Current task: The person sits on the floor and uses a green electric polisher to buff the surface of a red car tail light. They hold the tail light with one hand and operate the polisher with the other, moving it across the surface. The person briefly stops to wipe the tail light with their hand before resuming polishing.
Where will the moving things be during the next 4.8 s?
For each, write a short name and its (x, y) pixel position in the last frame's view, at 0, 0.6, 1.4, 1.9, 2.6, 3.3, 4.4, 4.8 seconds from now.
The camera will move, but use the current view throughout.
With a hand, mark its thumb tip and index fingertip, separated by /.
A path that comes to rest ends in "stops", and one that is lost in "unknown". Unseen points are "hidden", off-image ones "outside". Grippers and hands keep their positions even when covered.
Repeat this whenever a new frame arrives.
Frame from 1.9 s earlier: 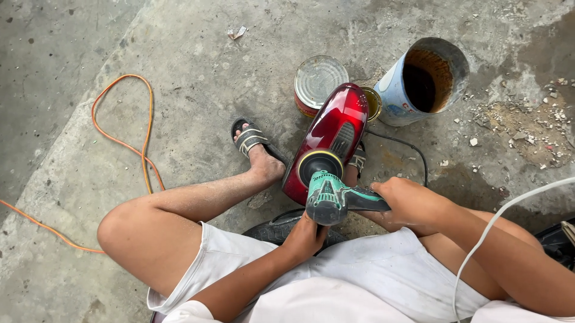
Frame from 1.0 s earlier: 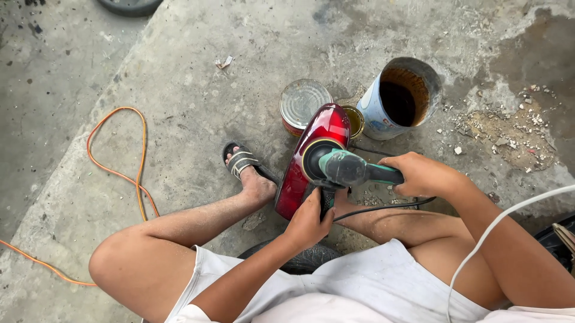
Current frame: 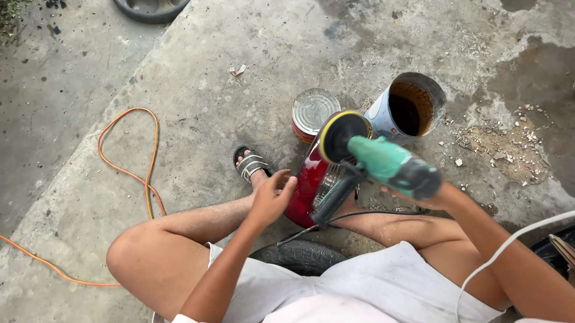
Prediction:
green electric polisher: (382, 161) (446, 164) (486, 158) (488, 166) (512, 182) (503, 190) (516, 179) (504, 147)
red car tail light: (316, 175) (322, 170) (326, 164) (343, 167) (271, 148) (281, 158) (310, 149) (321, 143)
left hand: (297, 179)/(294, 172) (299, 152)/(300, 169) (319, 142)/(320, 159) (321, 154)/(324, 165) (310, 157)/(307, 150) (312, 170)/(310, 166) (355, 175)/(354, 166) (346, 193)/(340, 183)
right hand: (384, 146)/(364, 155) (409, 184)/(417, 200) (438, 174)/(431, 167) (436, 188)/(438, 198) (449, 199)/(451, 215) (438, 215)/(439, 203) (456, 196)/(459, 185) (442, 169)/(438, 187)

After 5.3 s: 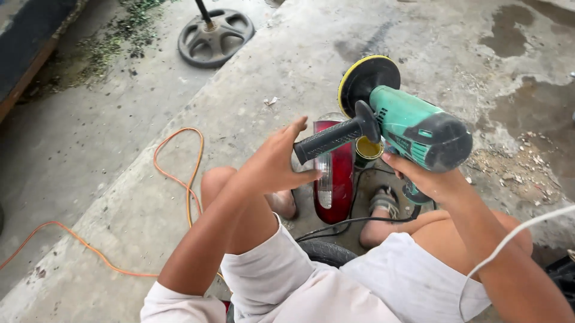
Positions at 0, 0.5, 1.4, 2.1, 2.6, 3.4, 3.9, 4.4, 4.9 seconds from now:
green electric polisher: (411, 126) (364, 141) (200, 187) (180, 178) (173, 186) (173, 182) (170, 189) (177, 176) (167, 192)
left hand: (319, 176)/(309, 116) (336, 163)/(319, 153) (259, 172)/(258, 185) (238, 163)/(246, 175) (247, 169)/(245, 181) (244, 160)/(243, 176) (240, 163)/(240, 178) (247, 159)/(247, 172) (236, 166)/(236, 179)
right hand: (385, 155)/(400, 174) (360, 174)/(362, 157) (387, 184)/(378, 179) (381, 176)/(376, 182) (372, 192)/(354, 191) (364, 171)/(344, 164) (395, 185)/(383, 185) (383, 190)/(381, 191) (386, 162)/(376, 165)

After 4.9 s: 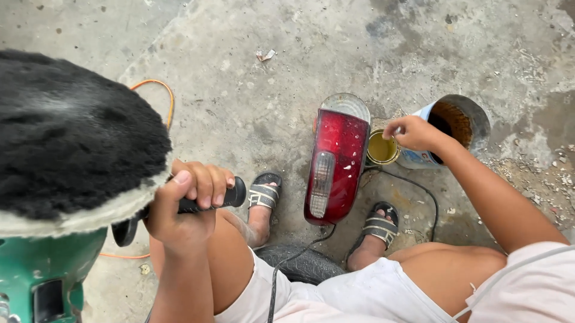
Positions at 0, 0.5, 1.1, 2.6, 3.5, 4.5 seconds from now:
green electric polisher: (45, 256) (53, 240) (52, 239) (44, 265) (51, 261) (80, 257)
left hand: (186, 179)/(188, 201) (197, 174)/(198, 197) (197, 174)/(199, 198) (191, 183)/(192, 205) (196, 182)/(197, 204) (190, 180)/(193, 201)
right hand: (397, 139)/(383, 139) (331, 178)/(323, 166) (322, 171)/(315, 142) (317, 200)/(304, 176) (335, 178)/(324, 144) (392, 156)/(385, 155)

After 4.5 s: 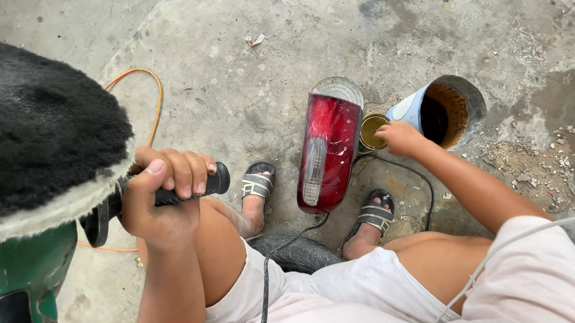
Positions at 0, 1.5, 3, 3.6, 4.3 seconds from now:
green electric polisher: (36, 251) (16, 273) (12, 270) (10, 263) outside
right hand: (385, 141)/(377, 140) (359, 151)/(340, 147) (344, 166)/(330, 132) (322, 164)/(309, 125) (336, 197)/(315, 169)

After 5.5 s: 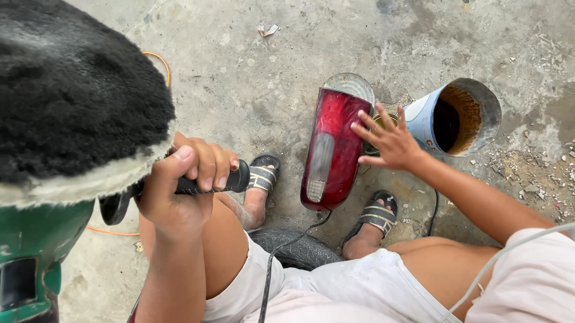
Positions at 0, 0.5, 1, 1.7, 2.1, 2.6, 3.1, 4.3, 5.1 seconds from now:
green electric polisher: (40, 231) (21, 242) (36, 220) (348, 149) (408, 153) (411, 217) (378, 184) (349, 184) (361, 180)
left hand: (188, 156)/(187, 179) (188, 160)/(186, 183) (191, 157)/(196, 182) (345, 166)/(344, 172) (403, 181)/(406, 177) (384, 195)/(392, 181) (335, 192)/(328, 186) (317, 199)/(310, 187) (326, 194)/(320, 175)
right hand: (358, 163)/(350, 126) (318, 137)/(319, 98) (319, 218)/(304, 187) outside/(563, 118) outside/(554, 189) outside/(526, 175) (383, 253)/(382, 204) (346, 215)/(355, 209) (360, 217)/(366, 210)

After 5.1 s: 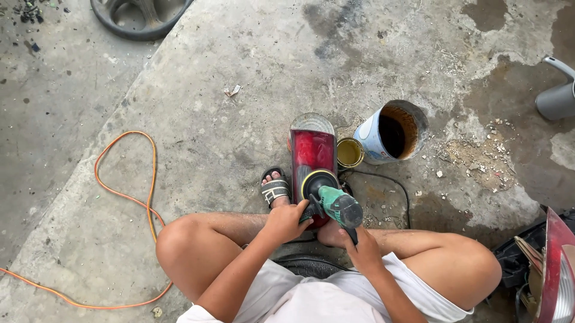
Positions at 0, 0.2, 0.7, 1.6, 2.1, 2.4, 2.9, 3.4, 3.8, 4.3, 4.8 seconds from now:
green electric polisher: (335, 201) (336, 194) (337, 169) (347, 157) (344, 193) (339, 201) (344, 179) (346, 147) (345, 148) (344, 176) (339, 194)
left hand: (312, 220)/(303, 206) (313, 213)/(306, 197) (316, 189)/(309, 175) (325, 179)/(316, 166) (320, 208)/(314, 194) (313, 215)/(308, 198) (319, 194)/(312, 180) (321, 166)/(313, 154) (320, 169)/(312, 156) (320, 194)/(312, 181) (315, 212)/(308, 197)
right hand: (342, 231)/(346, 223) (344, 224)/(347, 214) (349, 194)/(360, 179) (355, 182)/(366, 169) (351, 218)/(359, 211) (344, 224)/(353, 218) (350, 201)/(360, 196) (354, 170)/(367, 160) (352, 172)/(366, 162) (350, 199)/(362, 189) (345, 216)/(355, 212)

